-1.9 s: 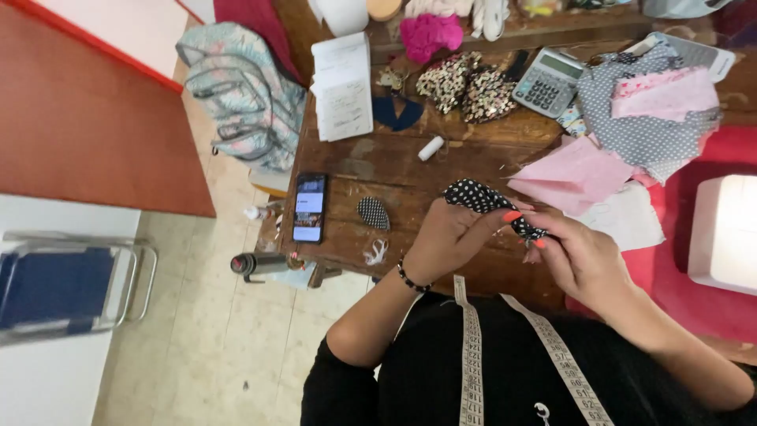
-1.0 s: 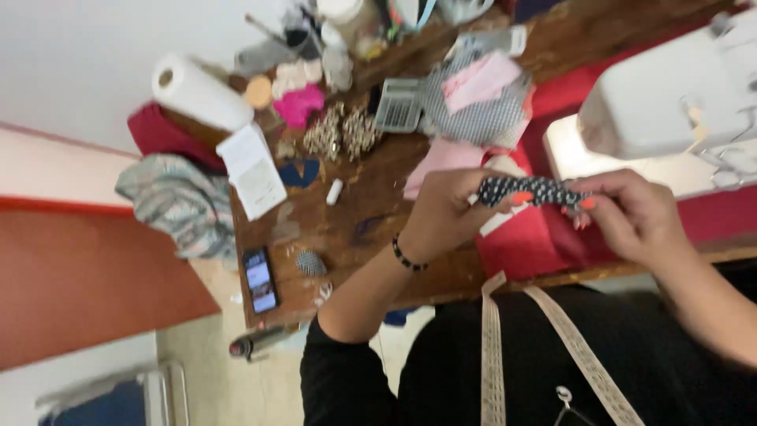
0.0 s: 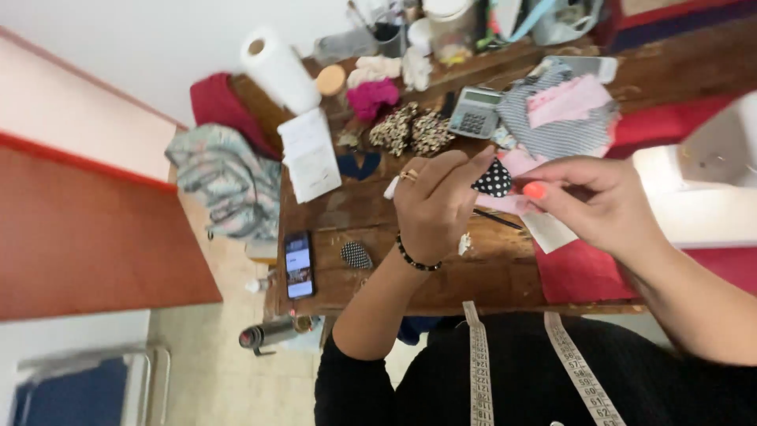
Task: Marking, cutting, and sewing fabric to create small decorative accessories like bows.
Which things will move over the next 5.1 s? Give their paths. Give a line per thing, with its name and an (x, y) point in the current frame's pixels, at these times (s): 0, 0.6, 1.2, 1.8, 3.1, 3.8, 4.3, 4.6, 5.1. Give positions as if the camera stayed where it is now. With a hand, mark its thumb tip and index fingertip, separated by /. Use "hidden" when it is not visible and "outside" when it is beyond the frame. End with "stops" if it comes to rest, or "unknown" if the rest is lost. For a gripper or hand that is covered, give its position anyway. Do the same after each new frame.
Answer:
black polka-dot fabric strip: (494, 179) (646, 136) (505, 163) (483, 148) (495, 163) (477, 184) (508, 161) (521, 128) (521, 84)
left hand: (468, 173)/(489, 153) (641, 159)/(660, 133) (482, 145)/(474, 138) (459, 127)/(453, 123) (464, 163)/(489, 148) (473, 166)/(489, 151) (492, 163)/(504, 150) (491, 137)/(499, 129) (526, 113)/(516, 100)
right hand: (528, 191)/(522, 180) (634, 152)/(646, 152) (500, 147)/(504, 148) (477, 117)/(473, 123) (513, 181)/(512, 159) (583, 129)/(560, 113) (547, 164)/(527, 136) (561, 110)/(564, 103) (539, 91)/(543, 94)

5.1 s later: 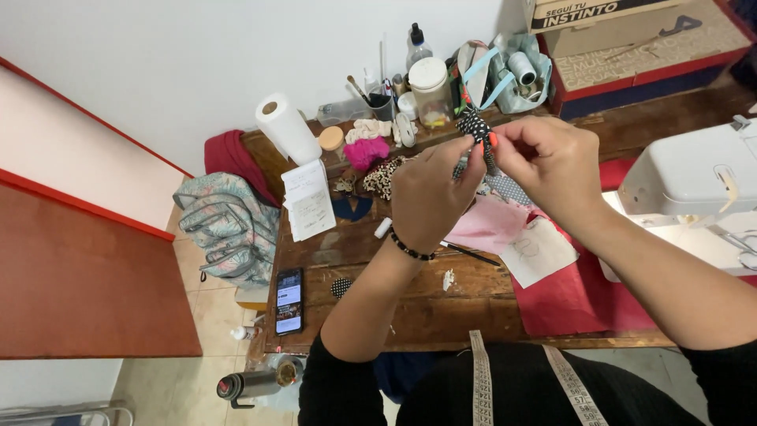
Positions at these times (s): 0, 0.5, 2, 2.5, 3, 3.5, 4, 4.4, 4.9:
black polka-dot fabric strip: (475, 130) (483, 158) (504, 205) (509, 183) (494, 191) (484, 151) (494, 155) (495, 157) (493, 170)
left hand: (480, 151)/(472, 141) (478, 161)/(461, 177) (517, 199)/(496, 208) (504, 169)/(512, 151) (485, 153)/(494, 157) (470, 155)/(473, 134) (486, 155)/(465, 171) (490, 172)/(494, 137) (481, 184)/(497, 166)
right hand: (490, 136)/(494, 139) (502, 152)/(501, 159) (555, 106)/(564, 126) (526, 171)/(534, 154) (521, 146)/(532, 147) (500, 144)/(500, 145) (516, 141)/(519, 147) (518, 140)/(518, 155) (514, 167)/(510, 161)

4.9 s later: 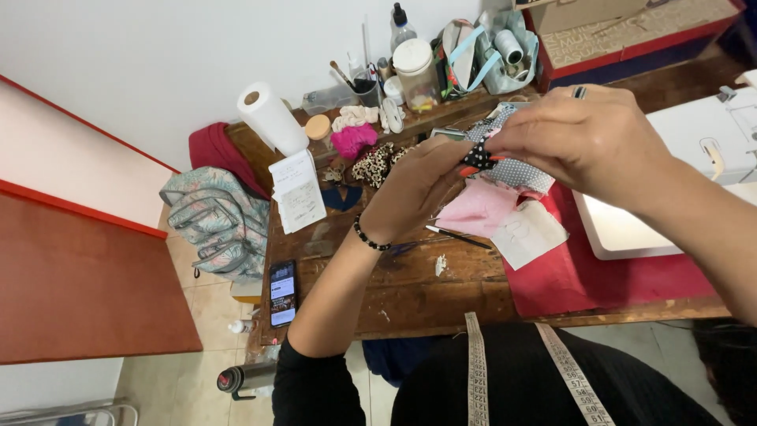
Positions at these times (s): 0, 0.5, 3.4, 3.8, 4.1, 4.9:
black polka-dot fabric strip: (478, 157) (441, 167) (472, 213) (458, 235) (450, 248) (440, 282)
left hand: (467, 172)/(482, 152) (446, 169)/(449, 152) (464, 230)/(460, 230) (457, 241)/(477, 260) (406, 209)/(428, 205) (430, 332)/(416, 306)
right hand: (499, 153)/(495, 147) (574, 93)/(588, 90) (488, 183)/(498, 177) unknown

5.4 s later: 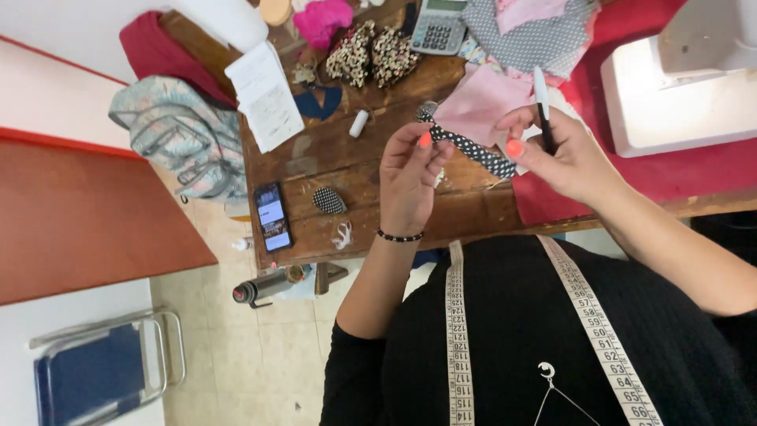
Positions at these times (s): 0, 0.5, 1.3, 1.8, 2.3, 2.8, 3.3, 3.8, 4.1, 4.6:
black polka-dot fabric strip: (461, 144) (470, 117) (459, 96) (522, 82) (541, 74) (548, 84) (526, 105) (495, 105) (517, 126) (511, 121)
black pen with white cap: (544, 116) (552, 102) (516, 96) (573, 80) (602, 43) (574, 114) (566, 101) (542, 116) (547, 115) (571, 116)
left hand: (424, 142)/(424, 130) (437, 111)/(439, 98) (437, 116)/(439, 87) (484, 91)/(482, 49) (541, 122)/(546, 108) (515, 114)/(522, 108) (502, 116)/(500, 115) (509, 128)/(512, 127) (506, 123)/(505, 121) (504, 123)/(503, 136)
right hand: (519, 142)/(511, 121) (502, 139)/(502, 107) (469, 134)/(476, 122) (525, 103)/(528, 122) (549, 49)/(542, 98) (532, 119)/(540, 117) (535, 117)/(541, 129) (530, 117)/(537, 104) (528, 116)/(537, 110) (532, 121)/(533, 111)

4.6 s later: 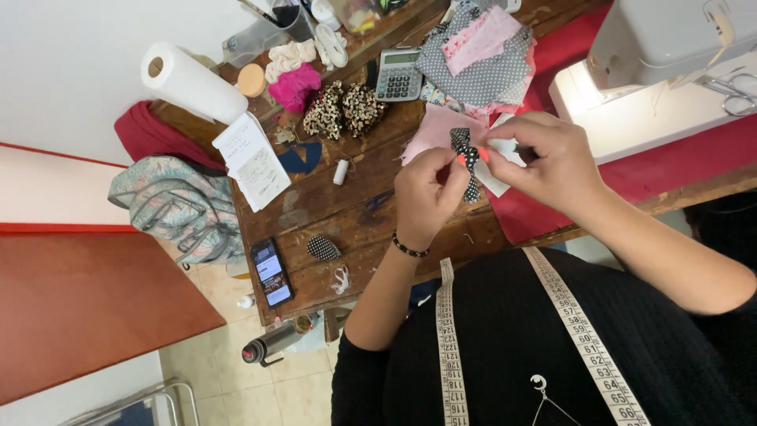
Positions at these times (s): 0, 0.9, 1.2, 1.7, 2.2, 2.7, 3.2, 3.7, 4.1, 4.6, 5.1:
black polka-dot fabric strip: (466, 159) (476, 180) (463, 188) (466, 169) (452, 154) (469, 174) (484, 190) (475, 189) (481, 198) (450, 165) (457, 174)
black pen with white cap: (516, 148) (538, 135) (600, 133) (511, 157) (495, 181) (516, 192) (524, 165) (610, 91) (538, 156) (503, 158) (509, 186)
left hand: (460, 161)/(462, 172) (488, 205)/(478, 173) (468, 208)/(460, 181) (476, 198)/(452, 158) (468, 185)/(461, 180) (461, 183)/(456, 187) (482, 205)/(474, 200) (458, 203)/(460, 198) (471, 213)/(458, 198) (471, 190)/(462, 187) (458, 189)/(456, 189)
right hand: (484, 155)/(483, 147) (504, 183)/(511, 172) (539, 172)/(551, 163) (495, 168)/(496, 160) (481, 176)/(479, 169) (488, 171)/(486, 164) (487, 202)/(488, 189) (549, 149)/(561, 150) (507, 186)/(501, 177) (487, 175)/(496, 175) (479, 180)/(481, 172)

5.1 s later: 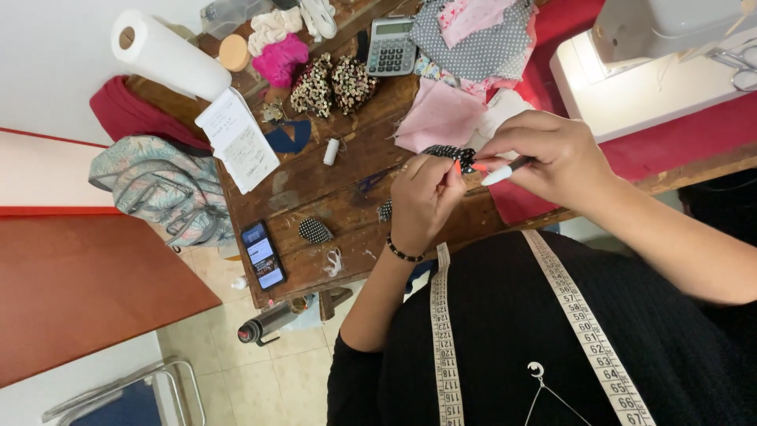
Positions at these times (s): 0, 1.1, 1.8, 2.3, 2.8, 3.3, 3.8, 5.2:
black polka-dot fabric strip: (454, 156) (450, 183) (445, 155) (459, 163) (478, 197) (445, 185) (449, 171) (386, 226)
black pen with white cap: (509, 169) (633, 70) (499, 148) (503, 165) (502, 140) (637, 67) (510, 138) (504, 146)
left hand: (455, 171)/(453, 171) (448, 195)/(449, 190) (461, 170)/(455, 165) (451, 172)/(451, 172) (477, 192)/(483, 187) (438, 196)/(442, 191) (440, 177)/(432, 160) (484, 192)/(485, 184)
right hand: (478, 163)/(480, 154) (563, 125)/(574, 115) (478, 162)/(486, 159) (477, 161)/(481, 155) (475, 192)/(470, 183) (568, 128)/(578, 126) (484, 176)/(485, 167) (483, 194)/(476, 188)

